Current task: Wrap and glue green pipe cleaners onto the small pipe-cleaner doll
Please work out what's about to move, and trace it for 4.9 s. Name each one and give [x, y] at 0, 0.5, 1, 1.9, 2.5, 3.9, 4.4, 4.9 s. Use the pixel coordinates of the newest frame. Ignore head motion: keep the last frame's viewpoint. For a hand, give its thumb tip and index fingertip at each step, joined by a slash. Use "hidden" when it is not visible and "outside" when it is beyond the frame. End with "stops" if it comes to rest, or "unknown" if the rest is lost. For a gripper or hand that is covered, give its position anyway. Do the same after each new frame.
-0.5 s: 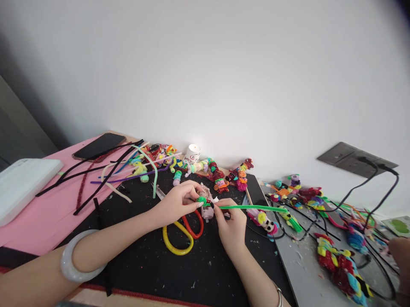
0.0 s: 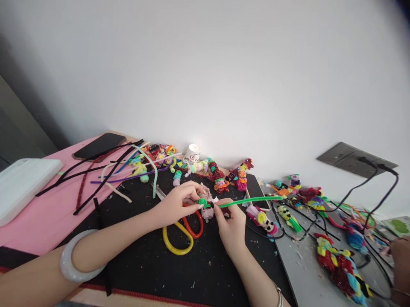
green pipe cleaner with coiled end: [235, 203] [231, 201] [228, 200] [226, 201] [226, 201] [228, 202] [228, 202] [228, 220]
left hand: [202, 205]/[198, 205] [204, 207]/[197, 205] [202, 211]/[197, 210] [205, 208]/[203, 206] [204, 212]/[202, 210] [203, 213]/[205, 208] [201, 209]/[205, 206] [198, 204]/[203, 202]

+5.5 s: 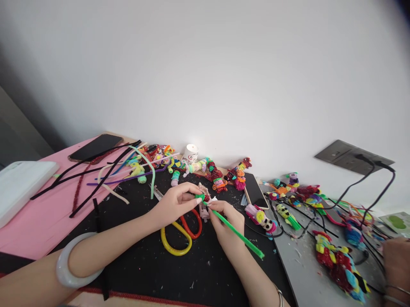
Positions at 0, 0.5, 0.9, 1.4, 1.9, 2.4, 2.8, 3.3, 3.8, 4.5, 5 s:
green pipe cleaner with coiled end: [226, 223] [222, 229] [222, 232] [213, 235] [202, 213] [190, 215] [182, 214] [187, 218] stops
pale pink hot glue gun: [205, 204] [205, 204] [205, 204] [205, 204] [209, 204] [211, 204] [223, 196] [217, 200] stops
left hand: [201, 200]/[202, 198] [200, 197]/[200, 194] [200, 196]/[198, 197] [201, 194]/[195, 194] [192, 183]/[185, 182] [193, 183]/[187, 182] [193, 184]/[187, 184] [194, 186]/[188, 186] stops
right hand: [211, 209]/[209, 211] [213, 209]/[206, 213] [213, 208]/[208, 213] [210, 211]/[204, 210] [220, 215]/[213, 192] [217, 213]/[212, 198] [218, 205]/[216, 198] [214, 207]/[216, 208] [213, 208]/[211, 202] stops

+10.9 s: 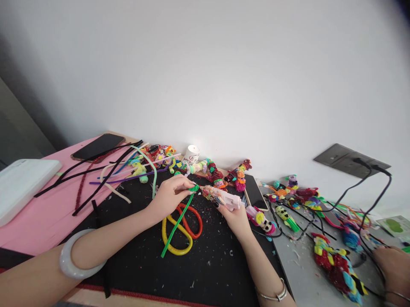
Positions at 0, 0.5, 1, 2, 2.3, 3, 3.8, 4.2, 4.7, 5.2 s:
green pipe cleaner with coiled end: [181, 217] [180, 215] [177, 207] [215, 220] [222, 215] [226, 205] [224, 204] [223, 205] [222, 204] [219, 202]
pale pink hot glue gun: [222, 198] [222, 197] [221, 194] [211, 200] stops
left hand: [193, 190]/[193, 192] [192, 191]/[194, 193] [191, 183]/[187, 179] [200, 199]/[197, 196] [200, 202]/[197, 198] [199, 208]/[201, 207] [199, 209]/[199, 211] [200, 210]/[199, 211] [200, 213]/[198, 215] [201, 220]/[199, 217]
right hand: [217, 204]/[214, 194] [218, 203]/[215, 194] [222, 204]/[219, 192] [206, 212]/[203, 214] [212, 209]/[210, 214] [218, 200]/[219, 208] [216, 200]/[218, 209] stops

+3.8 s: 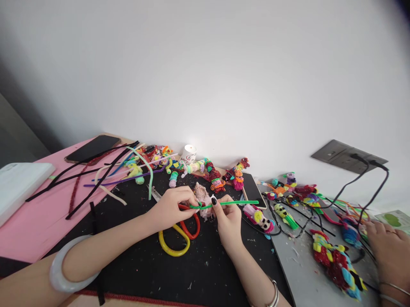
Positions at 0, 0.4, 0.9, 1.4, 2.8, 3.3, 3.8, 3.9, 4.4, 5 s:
green pipe cleaner with coiled end: [221, 204] [220, 204] [219, 203] [216, 202] [221, 202] [223, 211] [214, 217] [214, 217] [217, 215] [216, 204]
left hand: [196, 209]/[195, 211] [197, 210]/[196, 211] [197, 213]/[195, 215] [198, 220]/[196, 217] [197, 212]/[203, 210] [197, 204]/[199, 199] [199, 197]/[197, 191] [200, 197]/[198, 194] [200, 201]/[198, 198] [203, 211]/[199, 209]
right hand: [212, 200]/[216, 209] [212, 200]/[215, 209] [211, 200]/[214, 208] [211, 201]/[214, 209] [214, 201]/[217, 209] [213, 205]/[212, 209] [208, 210]/[206, 209] [208, 210]/[206, 209] [209, 209]/[207, 213] [211, 206]/[210, 211]

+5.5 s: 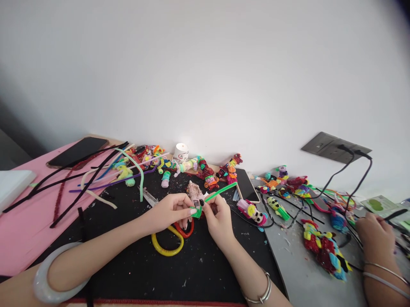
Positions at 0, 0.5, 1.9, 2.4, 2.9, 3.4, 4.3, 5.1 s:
green pipe cleaner with coiled end: [209, 198] [208, 196] [209, 198] [208, 200] [208, 201] [207, 203] [205, 216] [188, 202]
left hand: [198, 210]/[193, 212] [198, 210]/[194, 214] [199, 213]/[194, 210] [196, 208]/[195, 204] [196, 210]/[197, 206] [197, 212]/[195, 208] [192, 199]/[190, 194] [182, 184]/[178, 180]
right hand: [204, 202]/[206, 209] [203, 203]/[205, 209] [204, 203]/[206, 209] [202, 205]/[203, 211] [202, 206]/[204, 211] [202, 207]/[203, 213] [201, 212]/[197, 210] [212, 211]/[206, 192]

